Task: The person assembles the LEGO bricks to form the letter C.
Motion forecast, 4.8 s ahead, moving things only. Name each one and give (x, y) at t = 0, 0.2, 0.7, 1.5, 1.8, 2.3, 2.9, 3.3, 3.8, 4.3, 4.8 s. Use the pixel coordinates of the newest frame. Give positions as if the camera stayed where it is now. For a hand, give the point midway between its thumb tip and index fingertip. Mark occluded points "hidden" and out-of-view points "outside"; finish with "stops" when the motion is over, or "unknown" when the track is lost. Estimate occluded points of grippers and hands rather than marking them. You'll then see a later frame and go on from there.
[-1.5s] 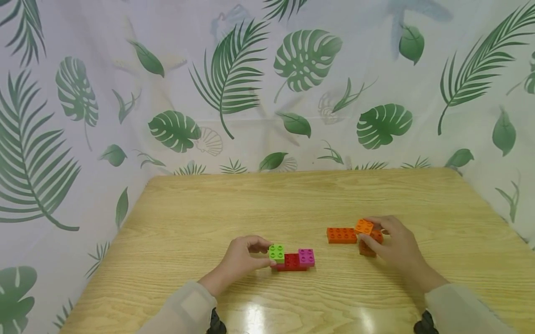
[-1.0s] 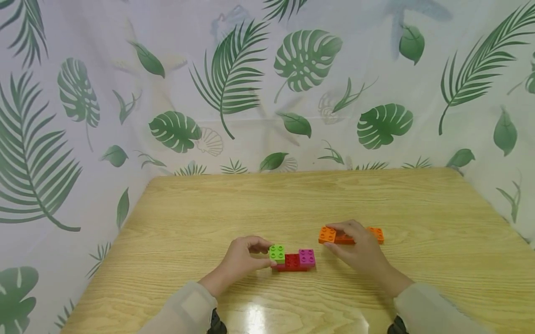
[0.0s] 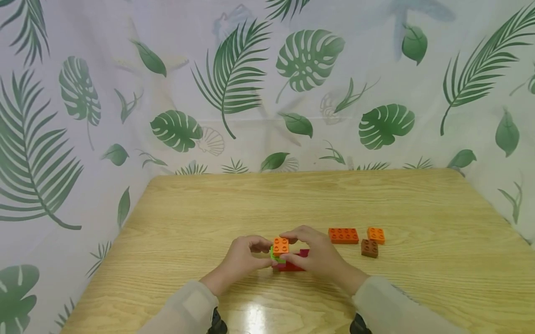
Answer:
right hand: (288, 241) (285, 242) (283, 242) (285, 243) (285, 243) (285, 243) (318, 230) (339, 224) (364, 220) (374, 225) (376, 225)

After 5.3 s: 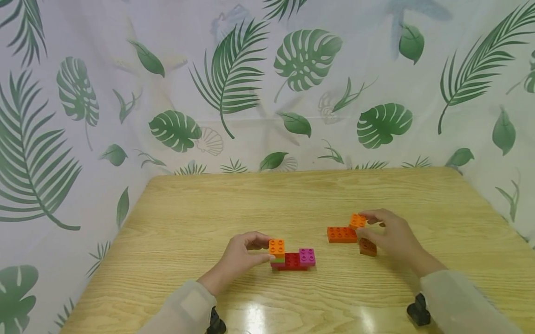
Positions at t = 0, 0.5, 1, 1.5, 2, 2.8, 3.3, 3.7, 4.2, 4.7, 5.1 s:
small orange square brick: (358, 222) (323, 227) (291, 235) (277, 242) stops
right hand: (358, 218) (328, 223) (297, 231) (285, 236) (284, 236) (286, 236) (287, 236) (294, 236) (319, 231) (335, 225) (338, 227)

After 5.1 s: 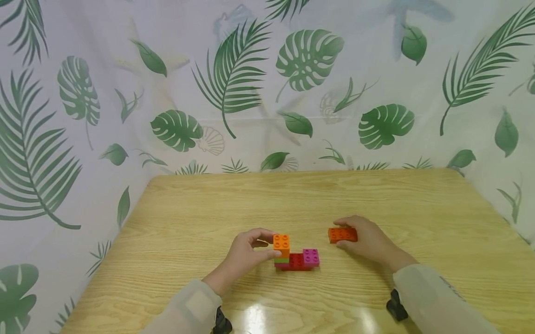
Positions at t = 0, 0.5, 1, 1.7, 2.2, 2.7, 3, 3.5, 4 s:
long dark orange brick: (343, 235) (339, 230) (319, 225) (299, 235) stops
right hand: (338, 227) (335, 225) (315, 221) (296, 231) (295, 234) (295, 235) (295, 234) (295, 234) (300, 233)

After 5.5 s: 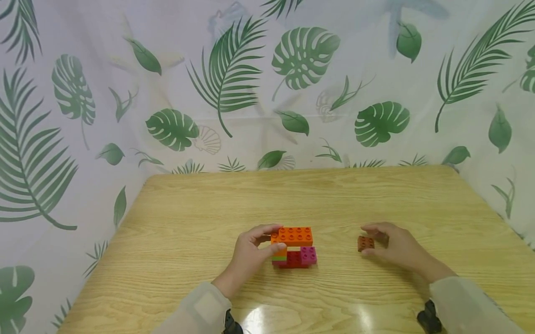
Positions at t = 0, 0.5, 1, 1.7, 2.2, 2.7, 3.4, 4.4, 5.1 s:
small brown square brick: (365, 244) (366, 243) (347, 241) (316, 245) stops
left hand: (291, 230) (291, 229) (291, 230) (291, 230) (293, 230) (293, 229) (294, 230) (293, 229) (284, 241)
right hand: (362, 234) (364, 238) (346, 236) (318, 241) (315, 239) stops

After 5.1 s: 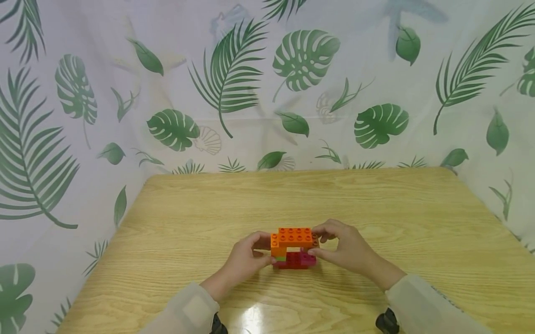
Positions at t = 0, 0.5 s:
small orange square brick: (279, 253) (278, 242)
small orange square brick: (277, 244) (278, 232)
long dark orange brick: (295, 237) (293, 222)
small brown square brick: (312, 244) (307, 232)
right hand: (315, 237) (313, 224)

